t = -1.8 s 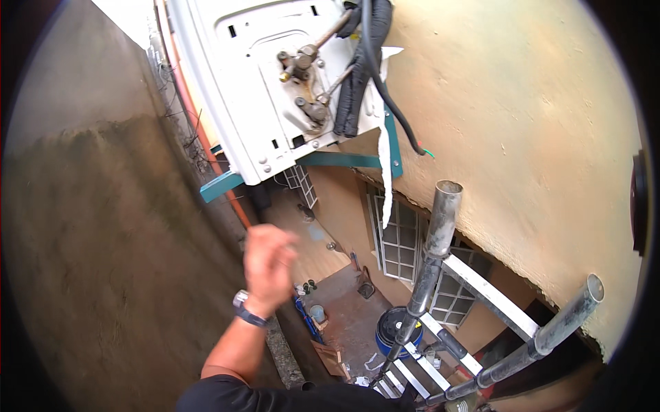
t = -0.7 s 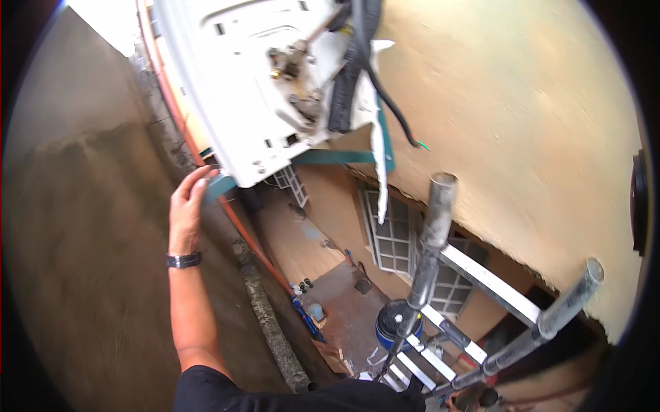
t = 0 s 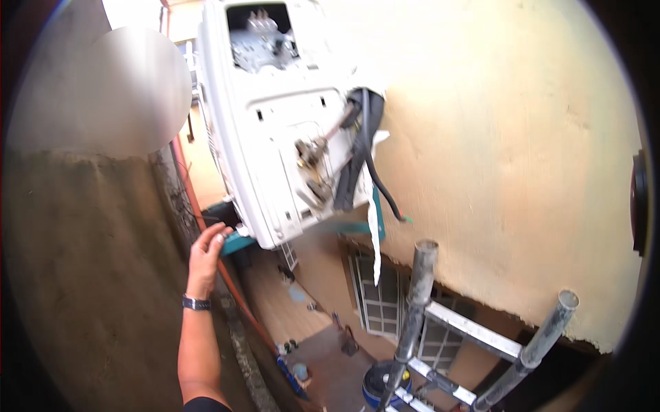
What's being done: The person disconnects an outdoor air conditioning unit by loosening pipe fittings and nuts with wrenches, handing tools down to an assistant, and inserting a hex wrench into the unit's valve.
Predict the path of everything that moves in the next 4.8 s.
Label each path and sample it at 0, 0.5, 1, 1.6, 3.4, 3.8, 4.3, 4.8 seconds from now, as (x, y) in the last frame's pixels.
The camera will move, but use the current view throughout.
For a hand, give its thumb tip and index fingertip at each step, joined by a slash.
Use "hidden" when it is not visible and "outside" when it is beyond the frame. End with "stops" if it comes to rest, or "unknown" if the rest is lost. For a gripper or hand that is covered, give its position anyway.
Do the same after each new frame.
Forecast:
left hand: (224, 235)/(226, 225) (227, 228)/(231, 220) outside outside (325, 157)/(328, 140) stops
right hand: outside (415, 308)/(419, 292) (379, 257)/(382, 244) (412, 341)/(413, 338) (328, 195)/(336, 185) (325, 195)/(334, 182) (327, 191)/(335, 181) (335, 192)/(337, 181)

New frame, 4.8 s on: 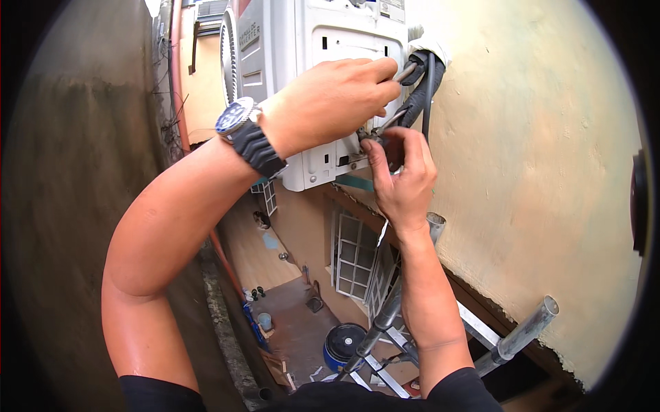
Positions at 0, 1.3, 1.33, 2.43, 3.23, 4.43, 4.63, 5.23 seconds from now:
metal valve cap nut: hidden (190, 145) (188, 155) (227, 172) hidden hidden hidden hidden
metal valve cap nut: (377, 142) (371, 147) (365, 146) (367, 145) hidden hidden hidden hidden
left hand: (374, 108)/(385, 95) (223, 126)/(219, 113) (214, 148)/(210, 138) (243, 171)/(236, 159) (239, 170)/(242, 166) (315, 385)/(317, 382) (338, 370)/(339, 368) (308, 391)/(307, 390)
right hand: (375, 149)/(382, 139) (386, 154)/(381, 150) (381, 154)/(377, 149) (385, 145)/(387, 137) (248, 166)/(248, 159) outside outside outside

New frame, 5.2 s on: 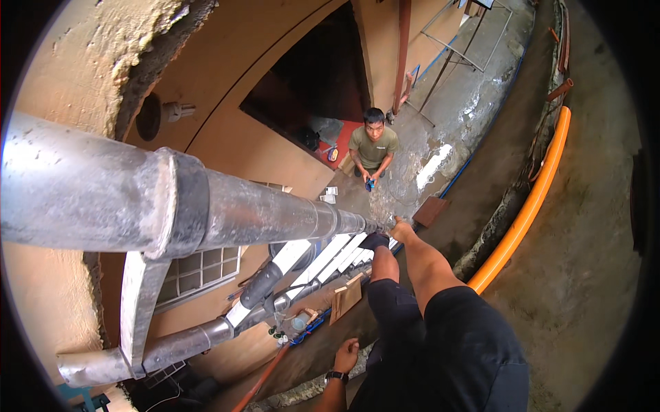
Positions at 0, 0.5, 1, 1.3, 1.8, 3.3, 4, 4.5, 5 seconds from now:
blue three-way hex wrench: (369, 184) (369, 184) (369, 184) (369, 184) (386, 202) hidden hidden hidden hidden
left hand: (358, 341)/(357, 338) (364, 342)/(366, 340) (368, 341)/(371, 340) (367, 346)/(370, 345) (370, 341)/(371, 339) unknown
right hand: (392, 229)/(400, 213) (391, 217)/(398, 206) (393, 214)/(396, 203) (391, 211)/(392, 199) (398, 209)/(396, 203) unknown

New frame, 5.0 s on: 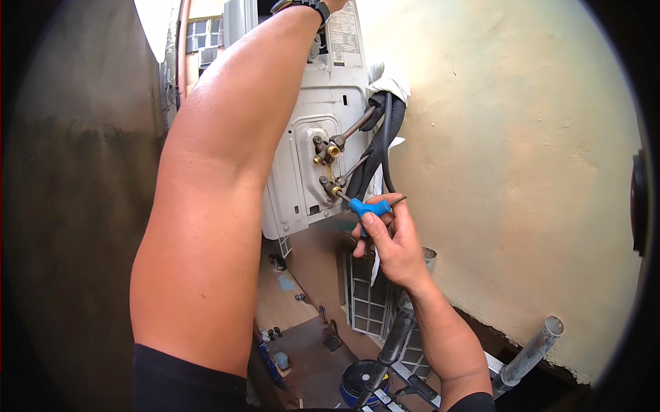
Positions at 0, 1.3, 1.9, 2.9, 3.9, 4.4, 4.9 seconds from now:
blue three-way hex wrench: (368, 210) (336, 256) (386, 257) (395, 249) (355, 250) (393, 257) (396, 263)
silver adjustable wrench: hidden (303, 288) (303, 198) (291, 202) (308, 187) (303, 254) (290, 251)
left hand: outside (313, 296)/(301, 248) (298, 199)/(306, 166) (309, 184)/(307, 157) (322, 185)/(311, 159) (338, 229)/(316, 192) (307, 236)/(297, 214)
right hand: (367, 214)/(369, 205) (311, 264)/(332, 248) (368, 265)/(385, 239) (382, 246)/(396, 239) (341, 253)/(355, 243) (377, 259)/(389, 251) (382, 266)/(393, 255)

